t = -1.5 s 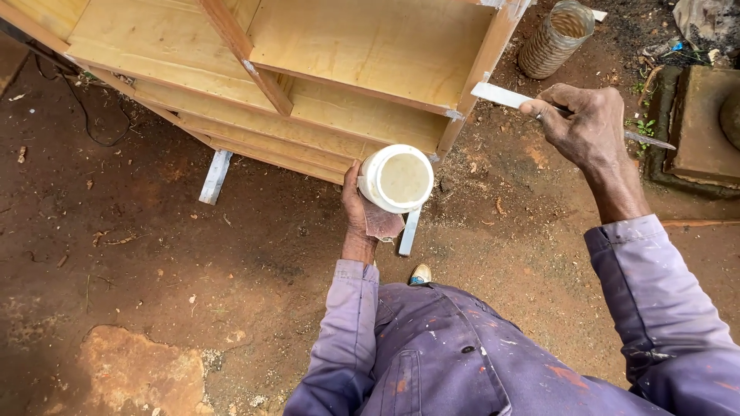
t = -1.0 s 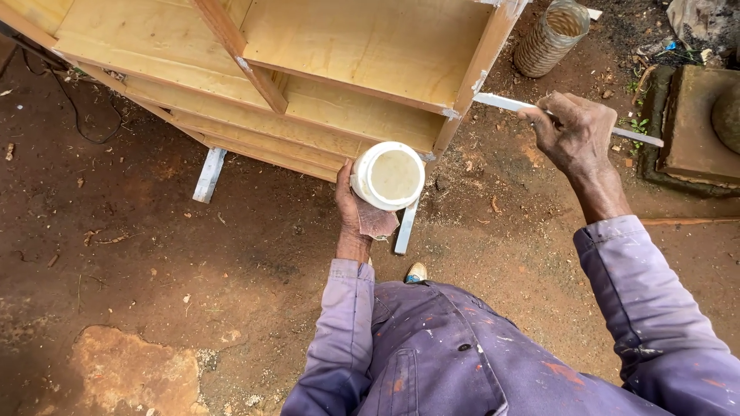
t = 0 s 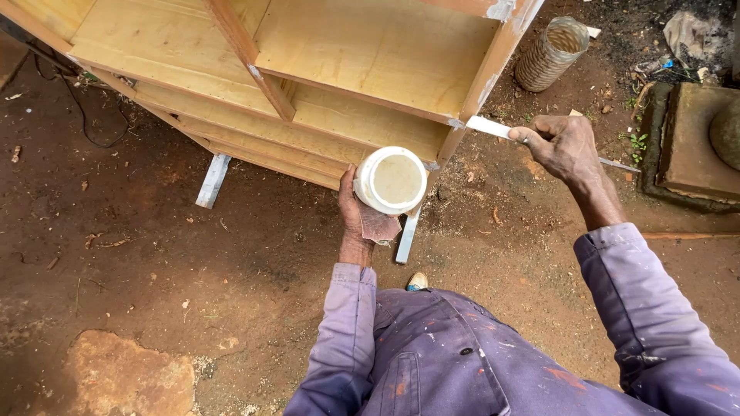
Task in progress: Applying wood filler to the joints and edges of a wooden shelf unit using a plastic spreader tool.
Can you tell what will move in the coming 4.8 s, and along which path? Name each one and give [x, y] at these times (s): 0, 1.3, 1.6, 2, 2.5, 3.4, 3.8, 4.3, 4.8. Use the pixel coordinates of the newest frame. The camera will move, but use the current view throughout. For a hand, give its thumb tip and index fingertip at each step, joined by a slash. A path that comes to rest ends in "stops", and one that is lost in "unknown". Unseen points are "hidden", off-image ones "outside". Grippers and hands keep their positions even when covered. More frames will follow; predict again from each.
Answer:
white plastic jar of wood filler: [391, 180] [411, 168] [441, 130] [428, 106] [430, 102] [435, 106] [439, 107] stops
long flat white spreader: [506, 132] [532, 101] [538, 79] [560, 85] [542, 93] [554, 72] [566, 70] [541, 76] [558, 51]
reddish-brown sandpaper piece: [379, 225] [392, 212] [416, 178] [417, 163] stops
left hand: [349, 167]/[377, 158] [367, 151]/[399, 142] [385, 104]/[430, 93] [383, 97]/[423, 83] [389, 92]/[438, 82] [391, 92]/[417, 83] [392, 90]/[425, 82] [391, 90]/[416, 87] [394, 89]/[419, 86]
right hand: [514, 129]/[533, 147] [536, 106]/[556, 117] [535, 84]/[561, 88] [556, 92]/[580, 96] [545, 94]/[571, 101] [556, 77]/[579, 83] [571, 72]/[597, 78] [551, 76]/[572, 82] [566, 54]/[592, 60]

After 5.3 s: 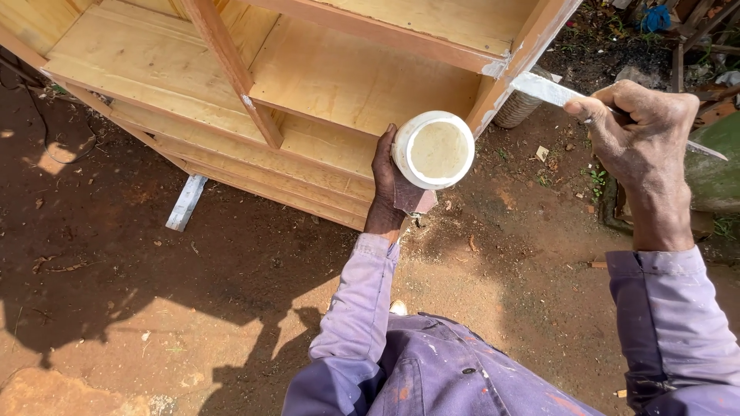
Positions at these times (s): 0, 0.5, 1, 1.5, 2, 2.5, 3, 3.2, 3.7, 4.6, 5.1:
white plastic jar of wood filler: [434, 150] [435, 152] [439, 149] [432, 159] [415, 180] [402, 187] [396, 193] [395, 195] [386, 205] [402, 250] [396, 251]
long flat white spreader: [561, 97] [537, 122] [552, 116] [506, 150] [544, 113] [535, 126] [494, 162] [489, 168] [477, 181] [460, 258] [439, 260]
reddish-brown sandpaper piece: [414, 199] [414, 201] [416, 198] [410, 208] [400, 226] [389, 234] [385, 239] [384, 242] [375, 252] [382, 296] [372, 295]
left hand: [392, 127]/[416, 125] [390, 128]/[417, 125] [394, 128]/[421, 123] [387, 137]/[412, 132] [374, 163]/[395, 156] [362, 173]/[376, 173] [357, 179]/[374, 173] [353, 182]/[374, 173] [340, 189]/[371, 184] [366, 236]/[406, 237] [358, 235]/[398, 239]
right hand: [572, 95]/[579, 109] [542, 118]/[563, 136] [563, 118]/[577, 133] [519, 145]/[545, 173] [549, 129]/[551, 123] [540, 140]/[541, 139] [502, 166]/[506, 172] [497, 170]/[501, 176] [484, 188]/[491, 197] [469, 271]/[463, 282] [447, 271]/[444, 273]

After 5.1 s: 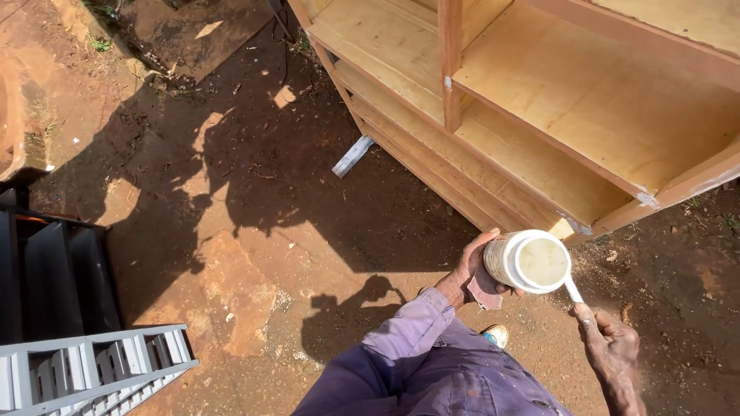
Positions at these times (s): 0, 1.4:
white plastic jar of wood filler: [528, 261] [407, 170]
long flat white spreader: [575, 294] [450, 161]
reddish-brown sandpaper piece: [486, 291] [389, 208]
left hand: [496, 230]/[536, 251] [382, 154]/[424, 163]
right hand: [579, 308]/[575, 309] [459, 170]/[449, 188]

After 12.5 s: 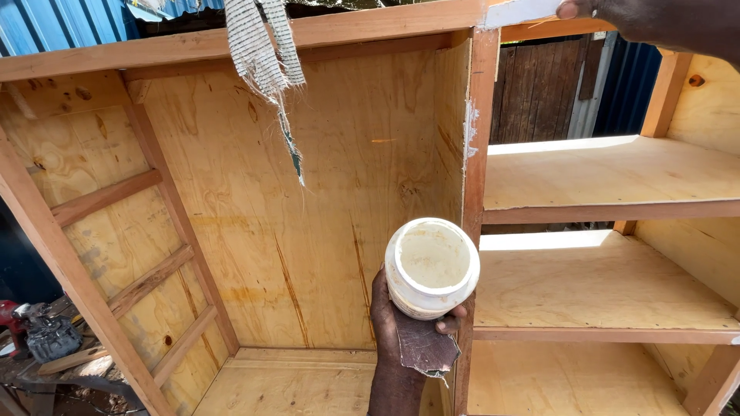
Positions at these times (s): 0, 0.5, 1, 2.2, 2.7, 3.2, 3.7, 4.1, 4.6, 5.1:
white plastic jar of wood filler: [431, 268] [409, 284] [403, 308] [382, 344] [361, 408] outside outside outside outside outside
long flat white spreader: hidden hidden [586, 92] [517, 140] [494, 364] outside outside outside outside outside
reddish-brown sandpaper piece: [425, 347] [408, 362] [405, 384] hidden hidden hidden outside outside outside outside
left hand: [388, 268]/[441, 255] [373, 288]/[417, 275] [374, 312]/[417, 298] [364, 346]/[409, 328] unknown

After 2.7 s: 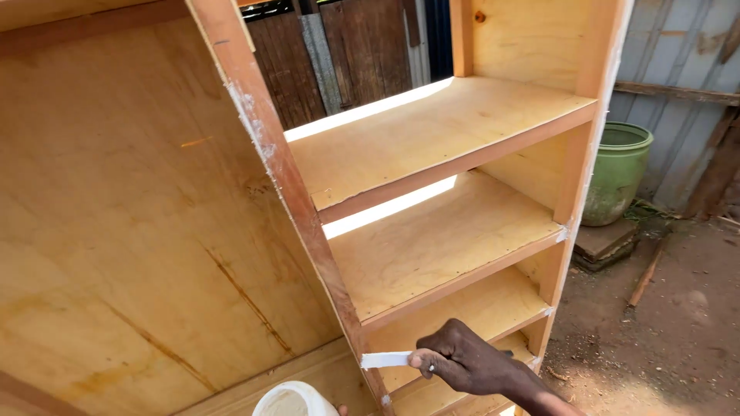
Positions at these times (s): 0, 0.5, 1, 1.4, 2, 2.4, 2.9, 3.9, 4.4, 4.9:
long flat white spreader: [395, 359] outside outside outside outside outside outside outside outside outside
right hand: [411, 358]/[437, 379] outside outside outside outside outside outside outside outside outside

